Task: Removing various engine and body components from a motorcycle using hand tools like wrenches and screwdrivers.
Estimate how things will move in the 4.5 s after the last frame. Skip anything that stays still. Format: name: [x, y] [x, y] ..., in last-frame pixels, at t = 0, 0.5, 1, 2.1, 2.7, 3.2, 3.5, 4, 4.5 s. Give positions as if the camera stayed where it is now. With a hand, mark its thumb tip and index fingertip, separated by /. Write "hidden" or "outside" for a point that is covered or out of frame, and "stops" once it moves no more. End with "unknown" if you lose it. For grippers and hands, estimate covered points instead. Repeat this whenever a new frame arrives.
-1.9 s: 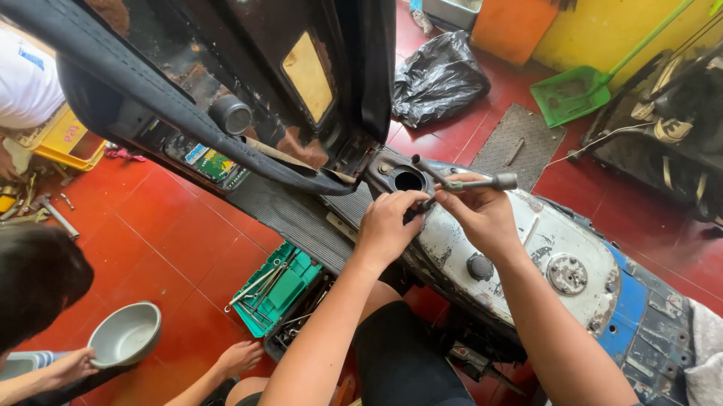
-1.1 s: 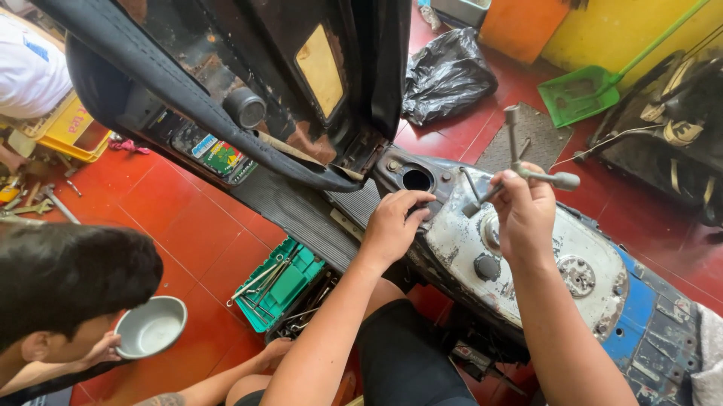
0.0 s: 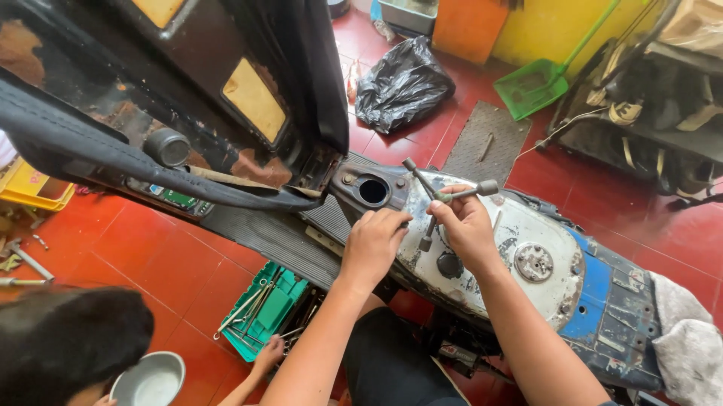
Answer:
Y-shaped three-way socket wrench: [441, 197] [444, 197] [434, 197] [406, 197] [410, 177] [411, 153] [405, 154] [397, 158] [397, 155]
left hand: [408, 231]/[409, 218] [402, 220]/[404, 212] [405, 220]/[406, 205] [373, 182]/[371, 162] [386, 162]/[384, 151] [389, 183]/[390, 178] [378, 179]/[383, 168] [371, 208]/[371, 173] [373, 214]/[363, 178]
right hand: [434, 203]/[439, 193] [439, 201]/[443, 192] [426, 205]/[432, 195] [416, 192]/[403, 187] [403, 194]/[401, 158] [414, 164]/[419, 153] [407, 164]/[412, 155] [407, 171]/[409, 161] [398, 168]/[412, 162]

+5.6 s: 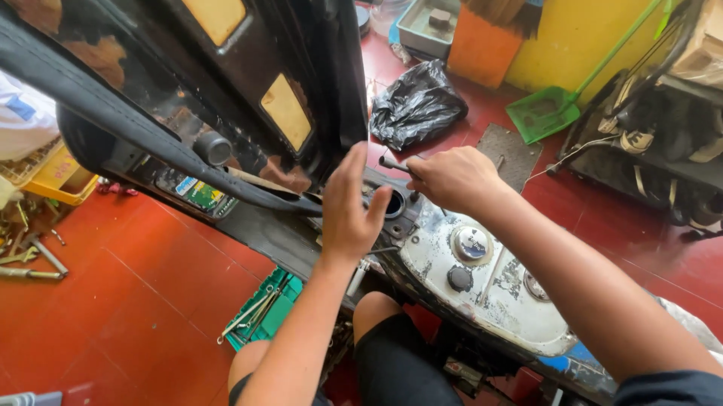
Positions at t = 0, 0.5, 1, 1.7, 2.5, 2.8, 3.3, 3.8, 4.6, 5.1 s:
Y-shaped three-way socket wrench: [412, 170] [424, 171] [424, 172] [428, 172] [425, 169] [428, 171] [430, 177] [425, 171] [430, 173] [422, 172]
left hand: [390, 191]/[366, 144] [415, 167]/[390, 165] [422, 165]/[396, 166] [432, 154]/[403, 162] [420, 151]/[400, 171] [419, 151]/[398, 166] [423, 155]/[404, 170] [419, 198]/[417, 201] [437, 151]/[448, 142] [440, 224]/[437, 181]
right hand: [414, 184]/[426, 177] [441, 135]/[454, 162] [444, 140]/[459, 171] [452, 154]/[457, 174] [445, 148]/[454, 166] [469, 123]/[456, 133] [497, 128]/[480, 157] [446, 99]/[454, 130] [396, 208]/[406, 196] [429, 130]/[421, 121]

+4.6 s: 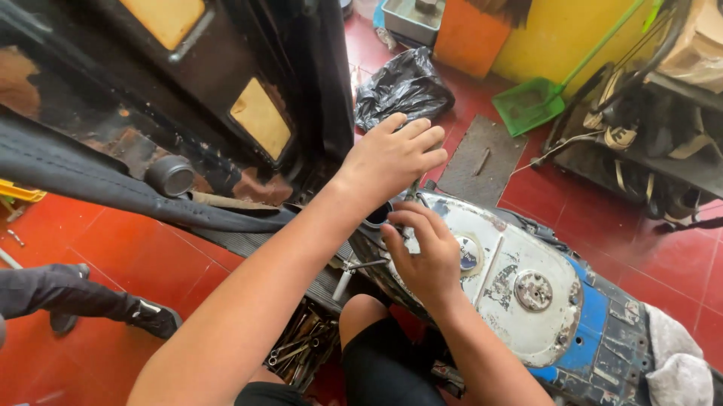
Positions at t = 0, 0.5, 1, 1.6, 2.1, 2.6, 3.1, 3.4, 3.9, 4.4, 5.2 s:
Y-shaped three-way socket wrench: [416, 183] [407, 183] [409, 187] [412, 192] [419, 191] [413, 183] [407, 196] [414, 204] [415, 187] [415, 183] [417, 182]
left hand: [422, 158]/[435, 150] [427, 239]/[423, 195] [393, 170]/[393, 152] [394, 190]/[392, 191] [414, 234]/[428, 209] [407, 168]/[417, 151] [419, 233]/[422, 225] [410, 184]/[417, 177] [432, 230]/[433, 202] [396, 191]/[404, 188] [444, 244]/[437, 209]
right hand: [380, 225]/[390, 212] [414, 137]/[405, 126] [438, 188]/[412, 176] [399, 211]/[421, 166] [434, 178]/[464, 135] [424, 212]/[414, 198] [435, 214]/[405, 186] [407, 222]/[411, 194] [405, 203]/[413, 174] [405, 204]/[426, 177] [412, 202]/[412, 182]

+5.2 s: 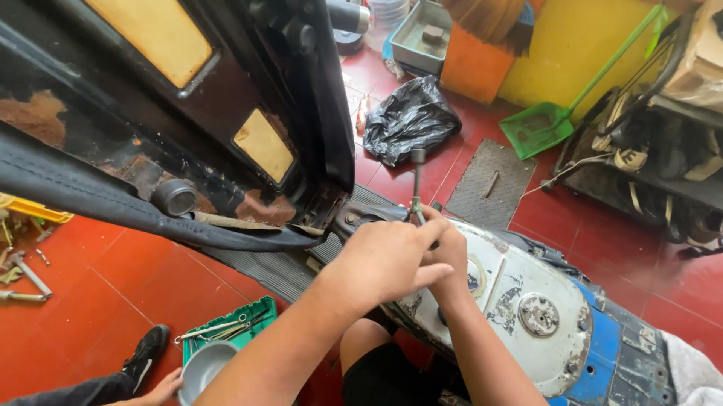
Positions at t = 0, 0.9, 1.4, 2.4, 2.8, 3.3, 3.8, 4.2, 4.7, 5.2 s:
Y-shaped three-way socket wrench: [416, 206] [414, 218] [418, 214] [410, 210] [429, 208] [428, 214] [415, 218] [423, 226] [420, 218] hidden
left hand: [442, 270]/[435, 234] [399, 215]/[419, 194] [429, 234]/[434, 202] [403, 180]/[434, 155] [424, 214]/[411, 201] [421, 200]/[418, 208] [387, 193]/[403, 175] [402, 234]/[402, 230] [423, 185]/[413, 177] [482, 197]/[488, 208]
right hand: [412, 226]/[412, 206] [404, 234]/[407, 228] [414, 234]/[409, 227] [408, 230]/[406, 220] [410, 229]/[409, 225] [404, 238]/[413, 218] [412, 243]/[395, 214] [413, 239]/[416, 222] [403, 233]/[403, 215] [417, 233]/[407, 216]

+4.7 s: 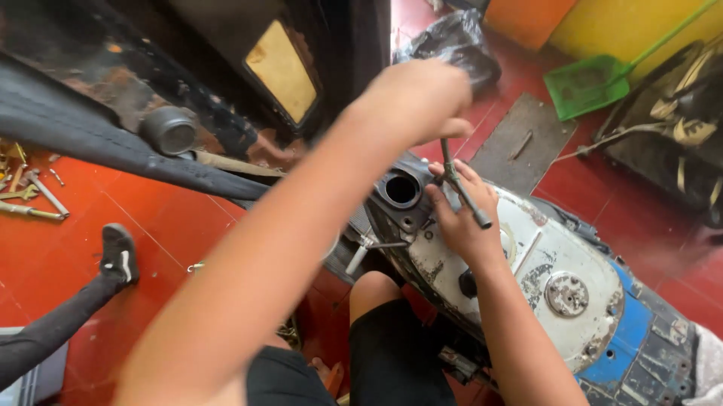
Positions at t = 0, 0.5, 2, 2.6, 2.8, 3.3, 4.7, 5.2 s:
Y-shaped three-way socket wrench: [451, 173] hidden [468, 164] [451, 173] [441, 179] [479, 162] [440, 164] [415, 192]
left hand: [460, 134]/[449, 124] [531, 154]/[537, 168] [475, 238]/[482, 230] [419, 145]/[429, 138] [413, 206]/[437, 182] [509, 188]/[481, 151] [530, 90]/[476, 89] [443, 100]/[439, 146]
right hand: [428, 188]/[430, 168] [444, 190]/[435, 170] [441, 201]/[433, 166] [437, 193]/[434, 173] [442, 189]/[433, 181] [444, 195]/[434, 179] [445, 187]/[447, 171] [464, 245]/[470, 218]

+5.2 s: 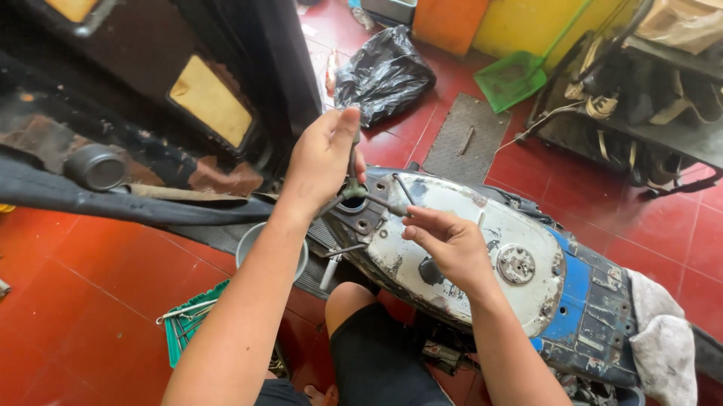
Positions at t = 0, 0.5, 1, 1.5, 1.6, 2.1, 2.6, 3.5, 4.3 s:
Y-shaped three-way socket wrench: [352, 191] [330, 237] [321, 237] [338, 235] [339, 237] [336, 232] [341, 226] [339, 197] [363, 200]
left hand: [352, 105]/[363, 146] [276, 174]/[309, 191] [260, 186]/[293, 198] [274, 182]/[311, 190] [274, 182]/[314, 190] [282, 166]/[319, 181] [347, 211]/[350, 223] [352, 191]/[336, 201] [374, 217]/[350, 204]
right hand: [408, 231]/[410, 206] [398, 236]/[395, 224] [395, 224]/[390, 216] [408, 223]/[393, 232] [410, 225]/[395, 234] [404, 235]/[392, 241] [411, 215]/[402, 245] [393, 228]/[375, 212] [396, 206]/[382, 204]

